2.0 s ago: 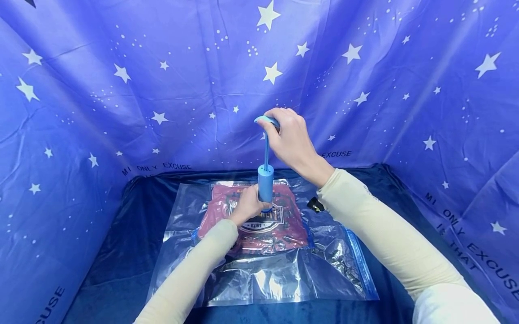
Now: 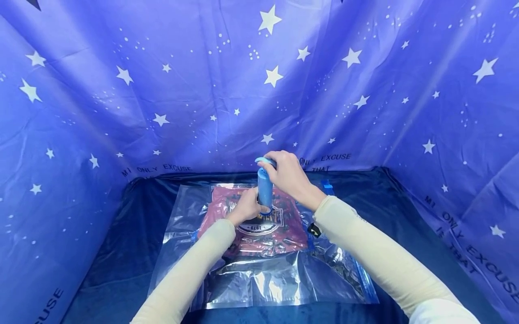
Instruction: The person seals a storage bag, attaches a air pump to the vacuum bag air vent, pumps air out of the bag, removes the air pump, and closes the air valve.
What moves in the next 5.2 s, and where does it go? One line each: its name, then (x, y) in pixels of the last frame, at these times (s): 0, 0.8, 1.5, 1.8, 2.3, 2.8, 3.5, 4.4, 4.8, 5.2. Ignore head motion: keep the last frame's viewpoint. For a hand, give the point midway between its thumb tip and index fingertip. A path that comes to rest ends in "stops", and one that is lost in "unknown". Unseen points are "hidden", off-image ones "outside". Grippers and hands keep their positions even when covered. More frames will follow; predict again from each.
right hand: (266, 163) (270, 171) stops

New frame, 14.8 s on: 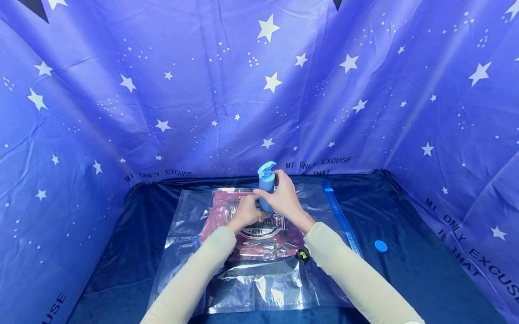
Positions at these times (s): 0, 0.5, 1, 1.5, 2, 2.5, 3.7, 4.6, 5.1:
blue hand air pump: (267, 192) (267, 190) (266, 191) (265, 191) (265, 191) (265, 190) (270, 191) (277, 190) (283, 190)
left hand: (275, 209) (274, 208) (274, 208) (274, 208) (274, 208) (274, 208) (264, 206) (219, 216) (196, 218)
right hand: (270, 182) (269, 183) (269, 182) (271, 179) (270, 182) (270, 182) (276, 182) (284, 182) (289, 183)

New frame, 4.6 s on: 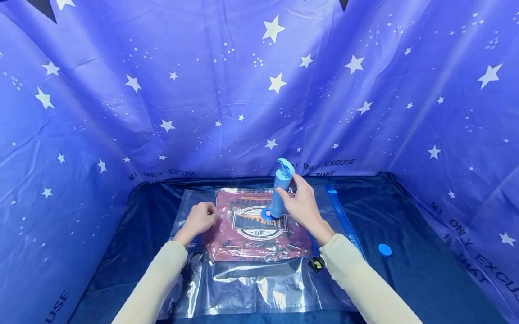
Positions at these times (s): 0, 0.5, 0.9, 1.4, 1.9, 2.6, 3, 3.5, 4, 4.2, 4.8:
blue hand air pump: (281, 192) (286, 192) (290, 192) (293, 193) (298, 194) (306, 193) (310, 192) (318, 191) (326, 191) (330, 192) (340, 193)
left hand: (222, 217) (199, 218) (180, 223) (179, 235) stops
right hand: (287, 183) (292, 184) (298, 184) (301, 185) (305, 187) (314, 186) (318, 185) (326, 184) (336, 183) (339, 184) (351, 185)

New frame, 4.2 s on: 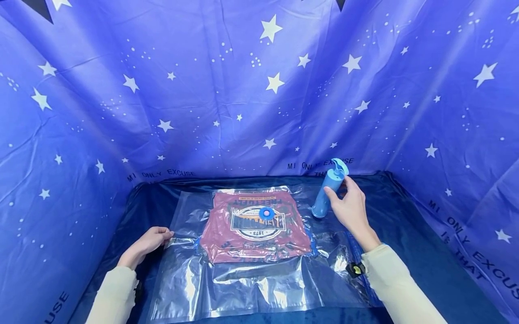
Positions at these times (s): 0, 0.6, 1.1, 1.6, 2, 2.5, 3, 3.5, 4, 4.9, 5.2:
blue hand air pump: (328, 191) (338, 192) (348, 190) (363, 190) (371, 190) (374, 191) stops
right hand: (337, 183) (349, 184) (359, 181) (375, 181) (384, 180) (389, 182) (388, 183) (389, 185) (385, 229) unknown

